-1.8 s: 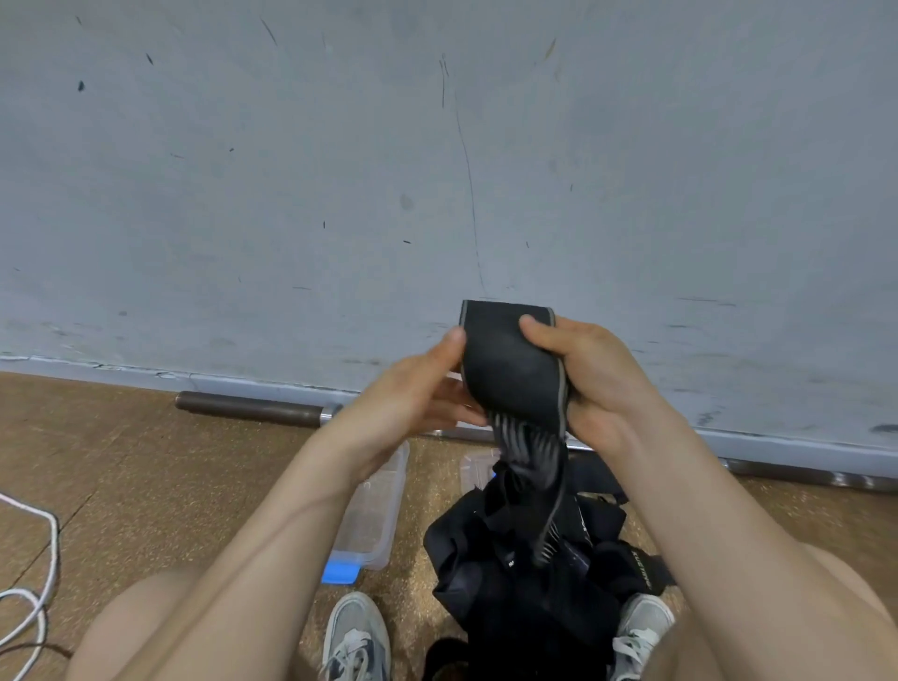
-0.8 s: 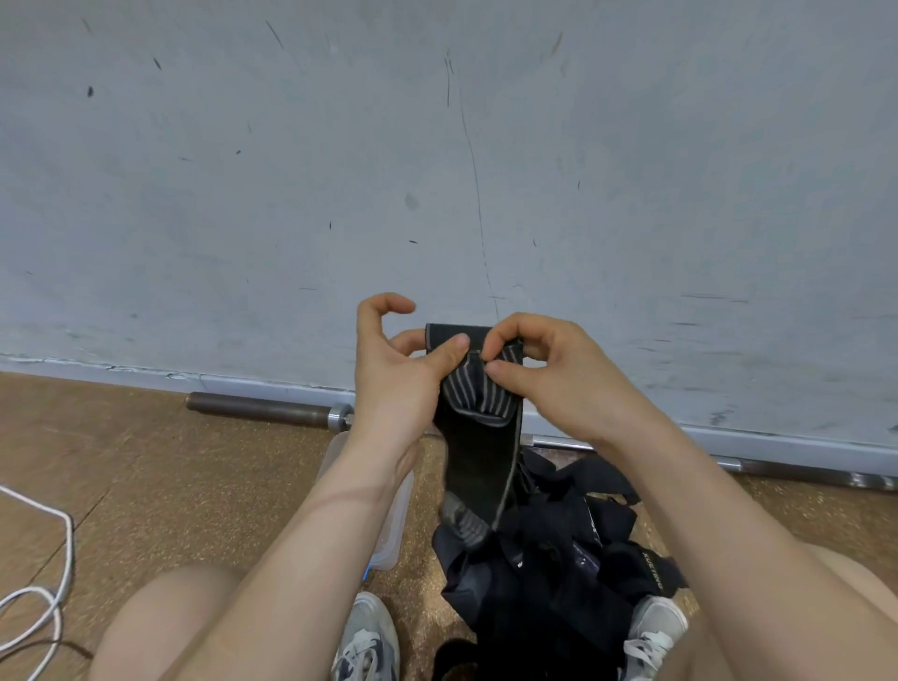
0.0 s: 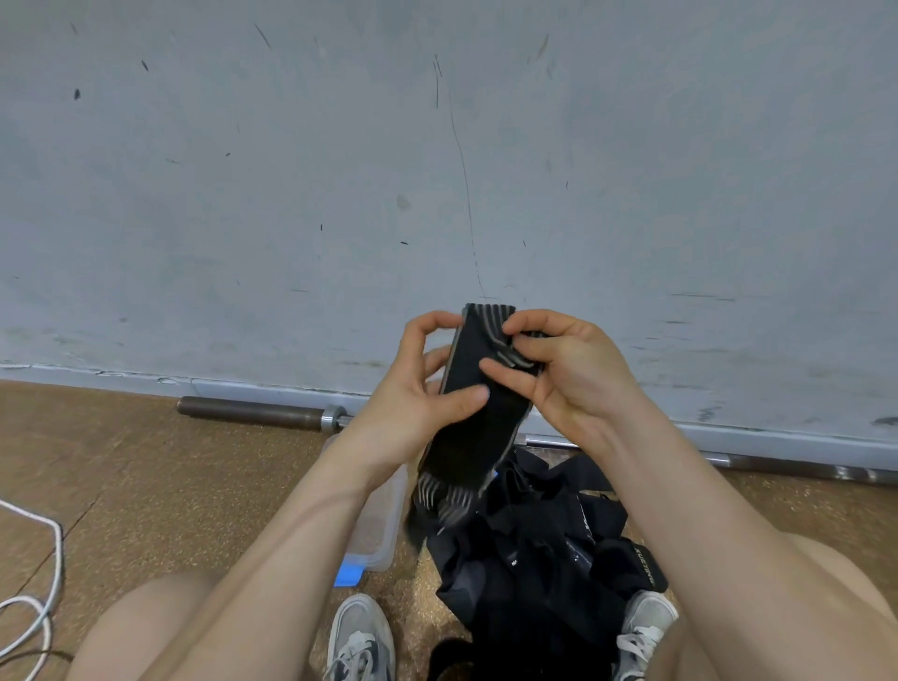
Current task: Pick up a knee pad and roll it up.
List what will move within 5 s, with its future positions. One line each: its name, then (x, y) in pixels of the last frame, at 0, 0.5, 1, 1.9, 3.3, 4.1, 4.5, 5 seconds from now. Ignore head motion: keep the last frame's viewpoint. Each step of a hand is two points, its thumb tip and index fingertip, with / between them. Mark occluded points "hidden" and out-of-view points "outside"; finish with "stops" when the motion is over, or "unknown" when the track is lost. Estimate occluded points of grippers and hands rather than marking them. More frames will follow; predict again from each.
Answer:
black knee wrap with grey stripes: (480, 393) (520, 379) (485, 357) (498, 329) (480, 316) (493, 317) (475, 347) (473, 356)
left hand: (480, 394)/(466, 330) (444, 435)/(454, 419) (451, 366)/(454, 355) (463, 364)/(466, 352) (448, 353)/(439, 340) (466, 364)/(446, 343) (455, 377)/(457, 350) (466, 399)/(458, 378)
right hand: (509, 346)/(503, 330) (567, 301)/(600, 260) (469, 363)/(532, 281) (478, 344)/(523, 280) (470, 358)/(511, 276) (480, 351)/(514, 272) (474, 355)/(495, 299) (470, 374)/(494, 306)

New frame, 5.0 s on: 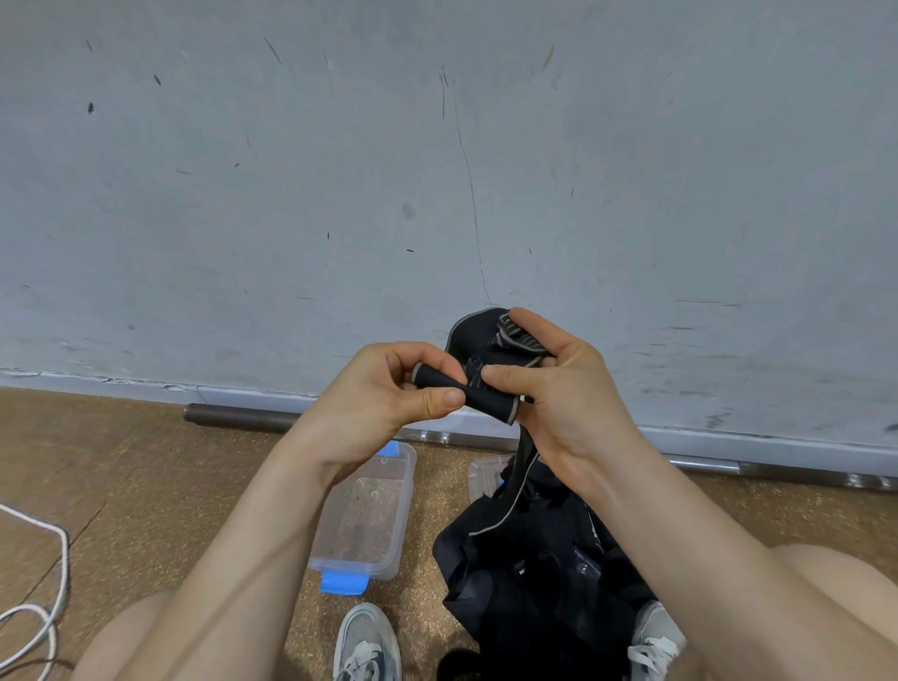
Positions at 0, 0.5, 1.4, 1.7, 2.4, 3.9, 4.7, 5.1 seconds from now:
black knee wrap with grey stripes: (483, 362) (482, 349) (475, 364) (474, 382) (480, 348) (460, 351) (465, 369) (469, 380)
left hand: (476, 406)/(468, 384) (476, 371)/(456, 366) (471, 369)/(450, 368) (465, 388)/(471, 368) (464, 368)/(445, 362) (438, 357)/(428, 344) (451, 362)/(427, 364) (467, 367)/(463, 366)
right hand: (480, 381)/(503, 312) (471, 369)/(505, 297) (466, 383)/(488, 315) (484, 389)/(480, 336) (479, 371)/(509, 292) (454, 399)/(496, 294) (493, 343)/(471, 324) (491, 356)/(471, 330)

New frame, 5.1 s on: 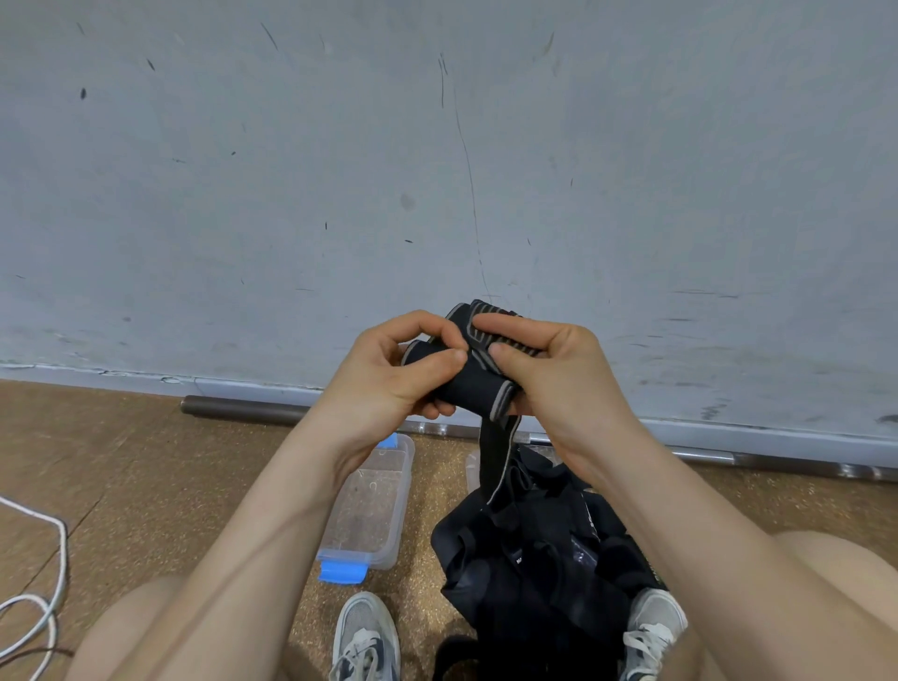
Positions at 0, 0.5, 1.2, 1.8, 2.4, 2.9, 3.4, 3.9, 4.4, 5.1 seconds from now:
black knee wrap with grey stripes: (469, 368) (472, 378) (481, 355) (535, 402) (530, 407) (531, 387) (540, 386) (537, 388) (540, 388) (525, 388)
left hand: (466, 355)/(463, 354) (473, 347)/(469, 360) (470, 352)/(464, 342) (528, 399)/(520, 424) (528, 379)/(525, 383) (528, 342)/(492, 399) (533, 373)/(540, 385) (533, 373)/(493, 351) (522, 360)/(525, 349) (501, 371)/(508, 373)
right hand: (490, 344)/(471, 317) (470, 356)/(461, 337) (492, 307)/(466, 342) (517, 388)/(519, 333) (538, 367)/(516, 334) (517, 343)/(503, 366) (544, 327)/(516, 353) (535, 324)/(511, 346) (537, 323)/(541, 336) (516, 381)/(524, 343)

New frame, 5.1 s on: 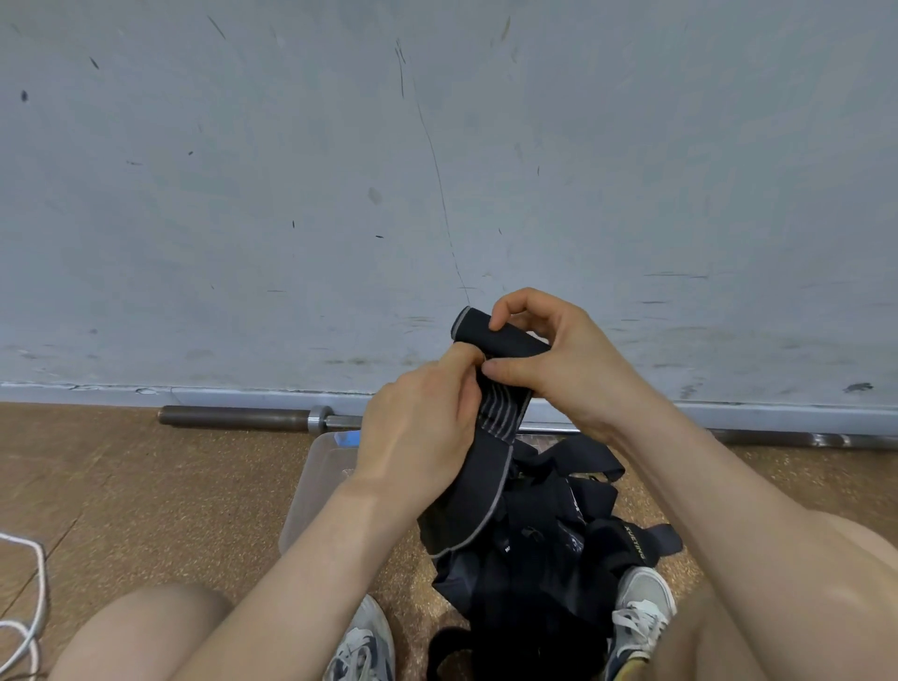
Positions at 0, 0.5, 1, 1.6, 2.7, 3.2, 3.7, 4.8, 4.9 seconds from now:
black knee wrap with grey stripes: (494, 379) (504, 390) (490, 382) (478, 366) (472, 367) (472, 374) (475, 361) (494, 348) (487, 352)
left hand: (469, 363)/(477, 365) (482, 354)/(487, 334) (472, 363)/(473, 330) (459, 337)/(462, 319) (451, 329)/(449, 303) (457, 355)/(458, 325) (475, 359)/(446, 311) (501, 405)/(504, 382) (497, 400)/(492, 390)
right hand: (485, 372)/(489, 334) (498, 383)/(494, 331) (487, 351)/(472, 344) (474, 335)/(471, 312) (468, 340)/(477, 306) (482, 305)/(470, 318) (491, 355)/(489, 310) (511, 331)/(499, 287) (509, 338)/(493, 290)

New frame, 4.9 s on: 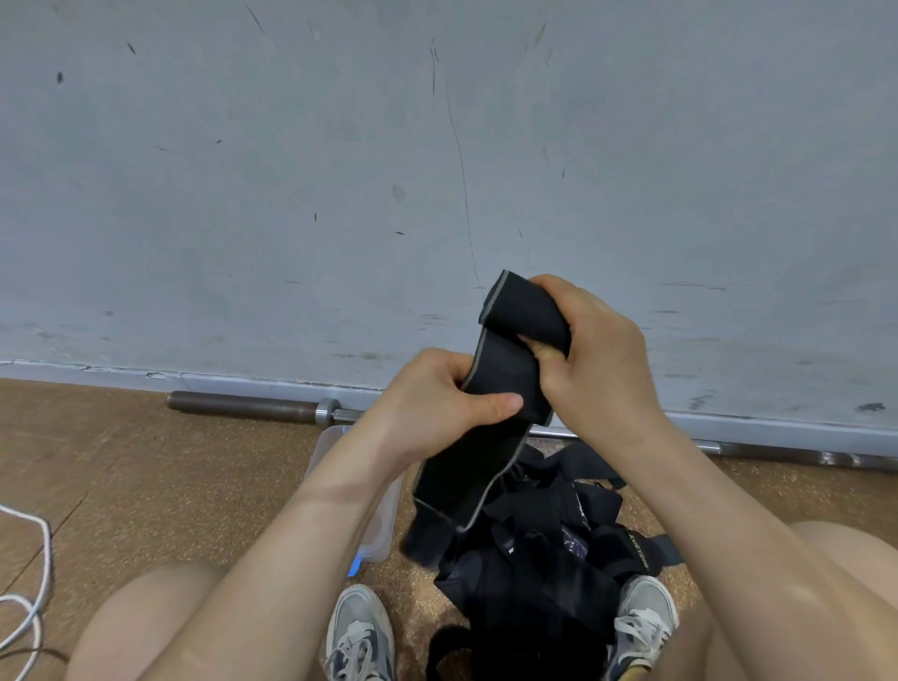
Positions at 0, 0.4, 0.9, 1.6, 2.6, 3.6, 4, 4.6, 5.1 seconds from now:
black knee wrap with grey stripes: (512, 351) (534, 333) (538, 332) (517, 378) (515, 356) (502, 367) (492, 367) (474, 373) (485, 356)
left hand: (521, 399)/(515, 389) (507, 401)/(505, 385) (504, 431)/(511, 403) (509, 336)/(510, 317) (514, 347)/(504, 297) (496, 353)/(492, 316) (488, 337)/(482, 319) (476, 336)/(474, 330) (475, 314)/(469, 315)
right hand: (534, 338)/(521, 290) (558, 301)/(561, 263) (546, 309)/(549, 264) (504, 369)/(503, 324) (510, 320)/(511, 298) (508, 303)/(494, 328) (499, 306)/(488, 316) (464, 332)/(486, 274) (493, 323)/(489, 301)

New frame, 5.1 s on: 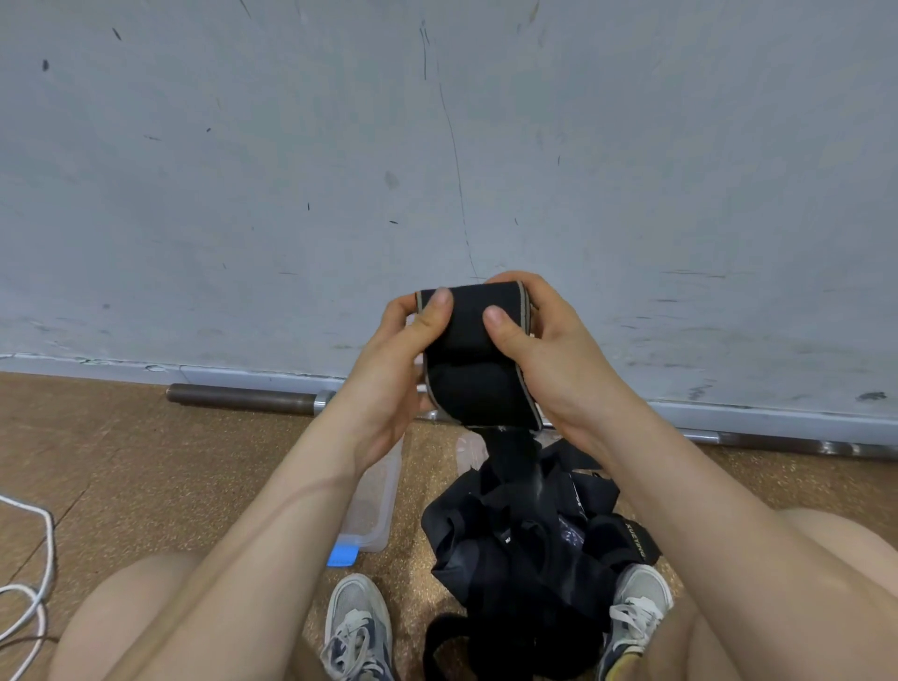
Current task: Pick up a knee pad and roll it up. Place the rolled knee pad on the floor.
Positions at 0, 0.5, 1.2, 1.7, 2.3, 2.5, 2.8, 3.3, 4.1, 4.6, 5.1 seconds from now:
black knee wrap with grey stripes: (474, 344) (471, 350) (496, 347) (461, 338) (456, 368) (438, 355) (289, 303) (281, 550) (311, 457) (311, 457) hidden
tangled bunch of black knee pads: (533, 541) (533, 541) (533, 541) (533, 541) (533, 541) (533, 541) (533, 541) (533, 541) (533, 541) (473, 453) (584, 388)
left hand: (462, 302)/(458, 303) (473, 346)/(461, 309) (492, 370)/(503, 355) (451, 314)/(444, 304) (439, 313)/(438, 358) (405, 293)/(401, 341) (178, 248)/(204, 280) (208, 544)/(208, 554) (430, 535)/(438, 516) (467, 501)/(473, 481) (460, 317)/(464, 294)
right hand: (482, 310)/(478, 289) (477, 303)/(473, 293) (497, 328)/(493, 301) (488, 330)/(454, 311) (458, 322)/(455, 339) (426, 306)/(422, 327) (267, 295)/(260, 297) (320, 541)/(309, 547) (478, 546)/(508, 482) (542, 489)/(535, 479) (657, 274)/(658, 251)

